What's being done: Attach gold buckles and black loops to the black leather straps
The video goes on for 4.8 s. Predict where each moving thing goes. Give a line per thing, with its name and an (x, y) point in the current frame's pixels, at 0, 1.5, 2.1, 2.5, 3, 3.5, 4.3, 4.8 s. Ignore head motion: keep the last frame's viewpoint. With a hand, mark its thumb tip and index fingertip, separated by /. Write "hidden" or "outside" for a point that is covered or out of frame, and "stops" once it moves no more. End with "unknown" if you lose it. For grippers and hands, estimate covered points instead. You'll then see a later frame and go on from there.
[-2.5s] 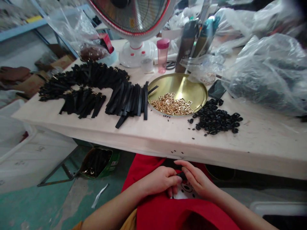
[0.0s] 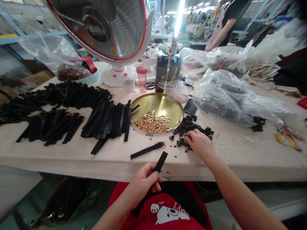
black leather strap: (158, 166) (130, 154) (128, 184) (149, 188) (155, 187) (160, 170) stops
small black loop: hidden (136, 161) (146, 161) (170, 163) (173, 165) (171, 162) (166, 165) (166, 167)
left hand: (160, 173)/(160, 173) (131, 160)/(134, 159) (132, 169)/(137, 165) (157, 179)/(162, 169) (162, 178)/(169, 169) (161, 174)/(165, 176) (160, 175)/(164, 180) (158, 174)/(160, 162)
right hand: (187, 137)/(187, 138) (135, 165)/(135, 161) (144, 164)/(144, 162) (171, 162)/(166, 158) (173, 162)/(174, 160) (171, 163)/(172, 163) (169, 166)/(167, 160) (164, 169)/(164, 167)

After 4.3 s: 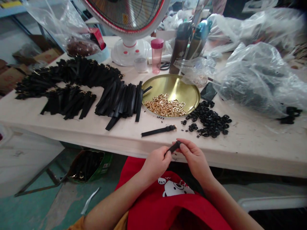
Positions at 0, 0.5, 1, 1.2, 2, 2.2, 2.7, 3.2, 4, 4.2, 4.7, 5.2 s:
black leather strap: (172, 149) (173, 149) (163, 134) (162, 134) (166, 141) (158, 137) (159, 134) (159, 142) (165, 150) (167, 148) (169, 150) (167, 152)
gold buckle: hidden hidden hidden hidden hidden hidden (167, 140) (170, 137) (168, 147) (163, 149) (165, 154) (164, 154)
left hand: (170, 152)/(173, 157) (170, 151)/(171, 142) (161, 137)/(161, 145) (159, 137)/(160, 144) (164, 143)/(164, 150) (162, 140)/(161, 144) (164, 139)/(163, 141) (160, 145)/(162, 147) (164, 157)/(164, 162) (166, 153)/(165, 158) (165, 153)/(162, 159) (167, 157)/(161, 162)
right hand: (181, 145)/(178, 140) (176, 148)/(174, 146) (178, 111)/(178, 112) (176, 112)/(177, 113) (176, 114)/(178, 114) (174, 113)/(177, 115) (166, 144)/(167, 146) (171, 135)/(172, 137) (169, 148)/(169, 146) (166, 152)/(166, 151) (170, 149)/(167, 153) (168, 154)/(167, 156)

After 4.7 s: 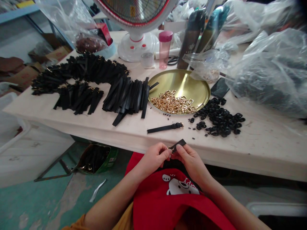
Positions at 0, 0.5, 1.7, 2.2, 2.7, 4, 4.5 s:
black leather strap: (175, 148) (173, 149) (178, 134) (178, 143) (176, 137) stops
gold buckle: (171, 151) (170, 152) (177, 134) hidden hidden hidden hidden
small black loop: hidden hidden hidden hidden (186, 134) (194, 129) (186, 136)
left hand: (171, 151)/(168, 156) (173, 155)/(167, 159) (180, 137)/(180, 136) (178, 144)/(180, 146) (177, 141)/(179, 141) (178, 140)/(179, 141) (176, 143)/(177, 143)
right hand: (176, 147)/(172, 151) (174, 151)/(173, 153) (199, 128)/(195, 129) (216, 111)/(213, 109) (188, 133)/(183, 132) (196, 131)/(192, 130) (188, 138)/(182, 143)

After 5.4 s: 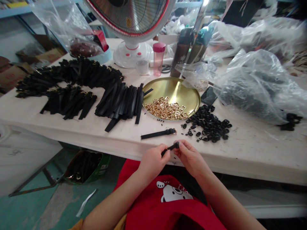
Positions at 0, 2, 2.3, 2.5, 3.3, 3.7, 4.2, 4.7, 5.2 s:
black leather strap: (170, 148) (172, 160) (173, 168) (169, 166) (165, 167) (168, 169) (169, 174) (169, 175) (169, 178)
gold buckle: hidden (172, 160) (178, 163) (183, 160) hidden hidden hidden hidden hidden
small black loop: (177, 145) (175, 160) hidden hidden hidden hidden hidden hidden hidden
left hand: (168, 152)/(170, 152) (170, 159)/(168, 162) (174, 167)/(167, 169) (170, 173)/(168, 172) (166, 172)/(167, 167) (167, 174)/(164, 179) (169, 177)/(169, 180) (167, 179)/(169, 176) (167, 183)/(171, 178)
right hand: (179, 143)/(178, 145) (175, 158)/(171, 160) (178, 166)/(174, 168) (181, 161)/(178, 162) (171, 162)/(170, 163) (171, 169)/(168, 167) (172, 173)/(172, 174) (171, 173)/(172, 175) (173, 177)/(173, 179)

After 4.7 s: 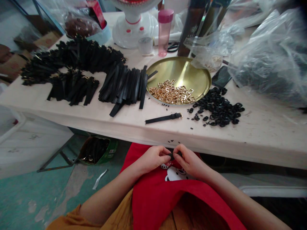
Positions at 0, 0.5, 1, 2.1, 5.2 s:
left hand: (171, 159)/(172, 157) (170, 163)/(174, 159) (171, 161)/(173, 161) (175, 162)/(172, 166) (113, 79)/(109, 80)
right hand: (174, 155)/(175, 157) (176, 158)/(176, 160) (176, 160)/(176, 162) (176, 159)/(171, 153) (178, 121)/(174, 119)

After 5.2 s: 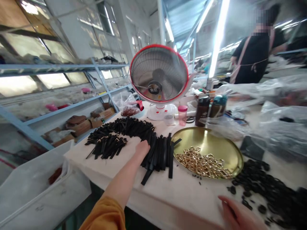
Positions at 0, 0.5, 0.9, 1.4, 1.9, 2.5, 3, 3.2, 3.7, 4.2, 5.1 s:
black leather strap: hidden hidden (204, 186) (210, 199) (220, 197) (235, 212) (209, 216) (200, 218) outside (215, 210) (231, 217)
left hand: (151, 145)/(147, 145) (152, 141)/(152, 142) (199, 183)/(198, 181) (210, 201)/(210, 201) (225, 199)/(221, 196) (254, 207)/(258, 214) (220, 198)/(223, 205) (208, 199)/(211, 203) (201, 217)/(202, 219) (221, 214)/(222, 223) (229, 219)/outside
right hand: (225, 205)/(219, 199) (231, 205)/(221, 199) (245, 209)/(234, 211) (254, 205)/(244, 202) (260, 198)/(253, 199) (260, 195)/(253, 194) (253, 187)/(250, 180) (248, 175)/(244, 173) (262, 189)/(257, 188) (251, 193)/(255, 196) (238, 218)/(238, 214)

